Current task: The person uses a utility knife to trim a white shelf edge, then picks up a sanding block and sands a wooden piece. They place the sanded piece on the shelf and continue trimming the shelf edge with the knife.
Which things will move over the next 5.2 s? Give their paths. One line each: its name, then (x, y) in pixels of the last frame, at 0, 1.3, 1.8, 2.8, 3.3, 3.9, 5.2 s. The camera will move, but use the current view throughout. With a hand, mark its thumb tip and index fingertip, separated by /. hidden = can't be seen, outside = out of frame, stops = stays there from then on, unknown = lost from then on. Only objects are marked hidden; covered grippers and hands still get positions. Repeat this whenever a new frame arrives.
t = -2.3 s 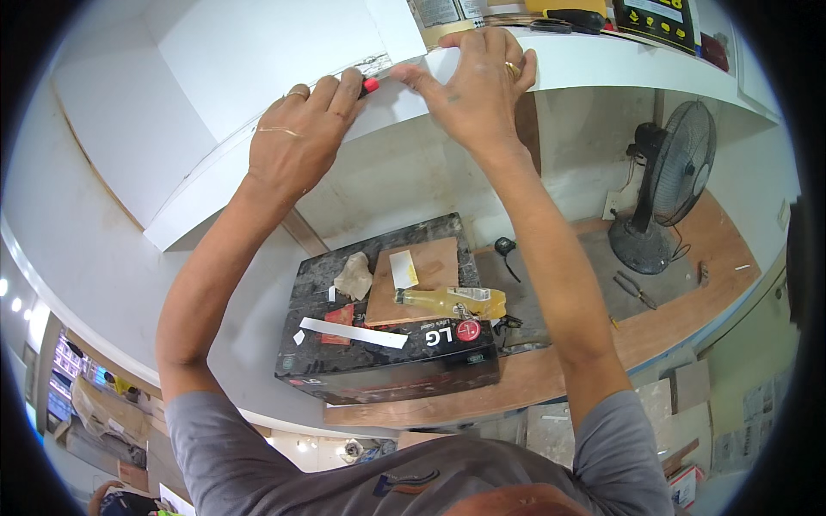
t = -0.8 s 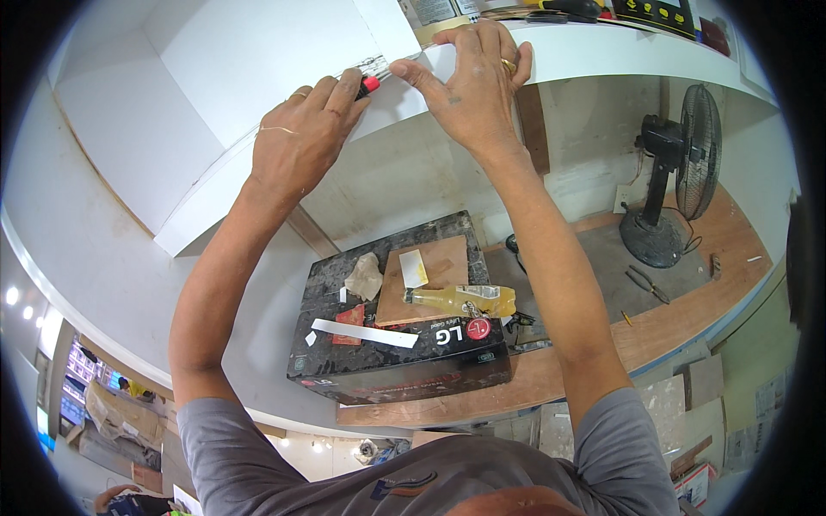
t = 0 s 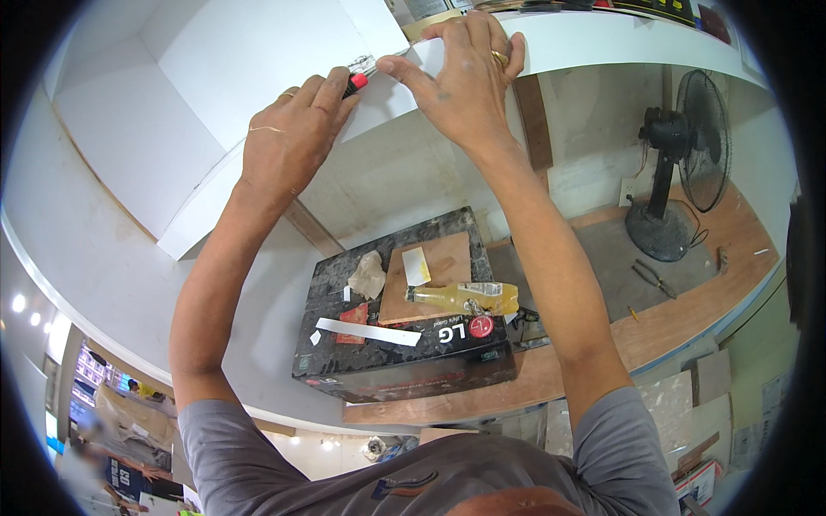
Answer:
red and black utility knife: (355, 83) (345, 78) (346, 78) (347, 77) (349, 78) (352, 81) (255, 92)
left hand: (349, 102)/(339, 75) (343, 95)/(334, 73) (344, 96)/(333, 73) (344, 96)/(335, 72) (346, 98)/(336, 74) (347, 98)/(338, 75) (241, 70)/(270, 72)
right hand: (380, 71)/(430, 34) (379, 54)/(431, 28) (380, 55)/(431, 29) (380, 56)/(430, 28) (384, 55)/(431, 27) (383, 63)/(430, 27) (428, 45)/(430, 35)

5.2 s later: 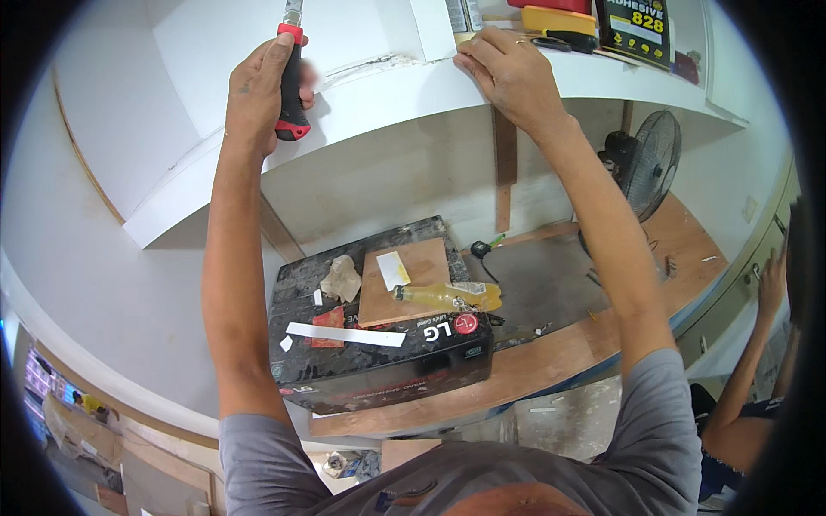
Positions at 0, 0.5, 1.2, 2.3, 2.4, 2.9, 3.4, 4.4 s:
red and black utility knife: (290, 62) (290, 66) (290, 67) (287, 70) (284, 71) (284, 74) (284, 79) (396, 76)
left hand: (290, 34)/(308, 47) (286, 33)/(306, 48) (287, 34)/(302, 51) (289, 35)/(301, 54) (287, 36)/(298, 55) (286, 33)/(293, 56) (285, 28)/(291, 58) (377, 93)/(382, 60)
right hand: (466, 58)/(469, 50) (463, 63)/(456, 52) (454, 59)/(455, 49) (443, 53)/(460, 44) (440, 56)/(457, 45) (440, 49)/(448, 46) (443, 42)/(444, 43) (426, 46)/(434, 34)

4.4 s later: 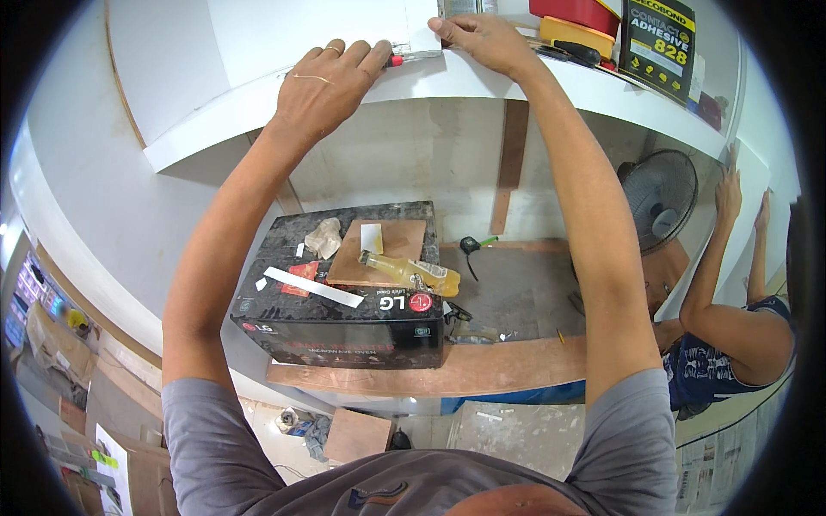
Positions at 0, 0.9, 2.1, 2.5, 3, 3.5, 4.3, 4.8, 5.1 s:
red and black utility knife: (391, 61) (396, 63) (375, 67) (343, 52) (370, 67) (373, 69) (369, 70) (367, 57) (366, 58)
left hand: (371, 74)/(380, 46) (357, 76)/(378, 49) (356, 81)/(363, 54) (347, 65)/(338, 51) (373, 76)/(364, 60) (376, 80)/(366, 65) (376, 77)/(366, 69) (376, 67)/(361, 60) (373, 68)/(359, 54)
right hand: (426, 38)/(447, 29) (422, 76)/(444, 37) (446, 51)/(450, 29) (457, 59)/(453, 39) (449, 66)/(462, 50) (454, 61)/(460, 50) stops

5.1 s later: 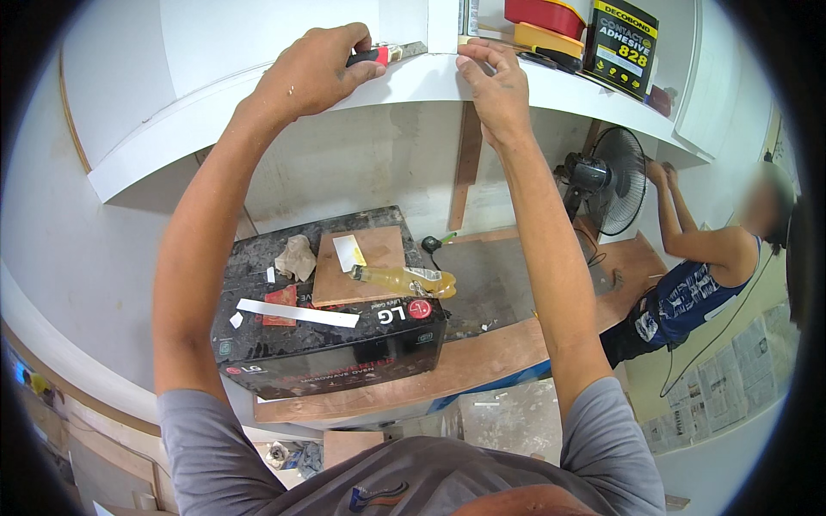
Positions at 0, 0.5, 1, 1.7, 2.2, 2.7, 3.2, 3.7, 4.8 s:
red and black utility knife: (370, 55) (372, 53) (371, 37) (373, 42) (380, 37) (383, 37) (386, 34) stops
left hand: (381, 67)/(359, 51) (383, 65)/(362, 54) (377, 52)/(363, 37) (379, 53)/(361, 37) (388, 49)/(367, 34) (393, 49)/(373, 35) (395, 50)/(376, 35) (399, 49)/(375, 34) (369, 49)/(359, 38)
right hand: (460, 62)/(459, 55) (456, 63)/(460, 54) (455, 65)/(462, 54) (460, 67)/(458, 57) (458, 70)/(457, 56) (463, 74)/(470, 48) (463, 69)/(481, 39) (470, 79)/(483, 42) (349, 96)/(373, 39)

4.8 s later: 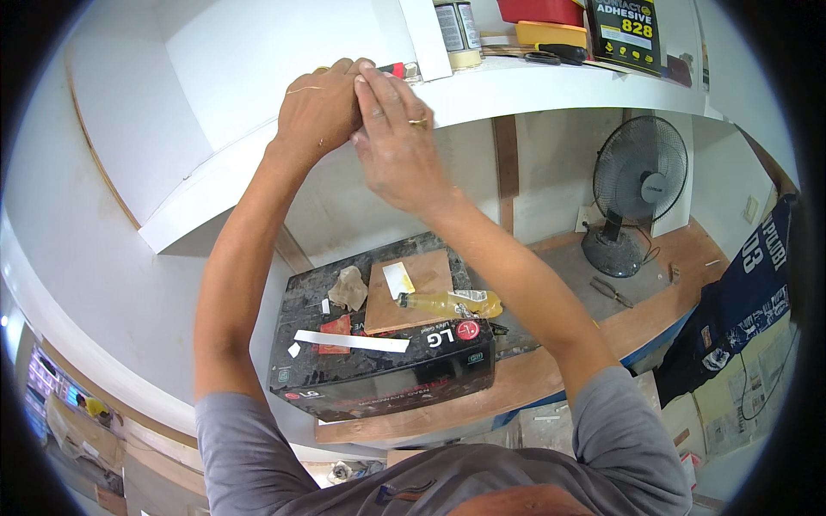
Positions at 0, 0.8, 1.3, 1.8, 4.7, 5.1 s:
small dark sandpaper scrap: hidden hidden hidden hidden (543, 355) (563, 347)
left hand: (371, 88)/(360, 79) (365, 86)/(357, 76) (370, 79)/(359, 73) (399, 85)/(361, 83) unknown
right hand: (360, 139)/(365, 82) (352, 135)/(366, 77) (356, 130)/(365, 72) (457, 90)/(470, 63) (531, 354)/(530, 351) (552, 350)/(548, 340)

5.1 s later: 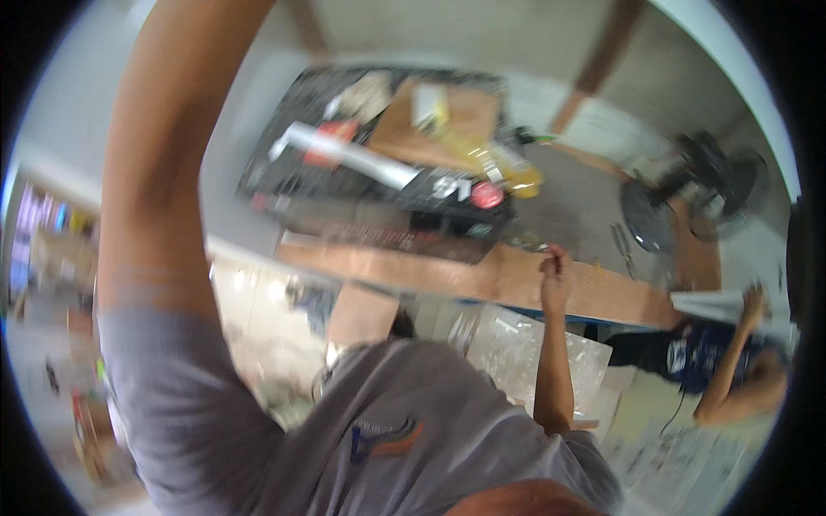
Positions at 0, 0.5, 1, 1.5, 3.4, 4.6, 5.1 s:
dark worn sanding block: hidden hidden hidden (518, 405) (518, 405) (571, 260) (553, 278)
small dark sandpaper scrap: (556, 263) (598, 269) hidden hidden hidden hidden hidden
right hand: (545, 259)/(545, 246) (589, 255)/(589, 247) (574, 290)/(576, 280) (486, 398)/(485, 400) (496, 398)/(496, 397) (586, 280)/(590, 274) (569, 301)/(568, 296)

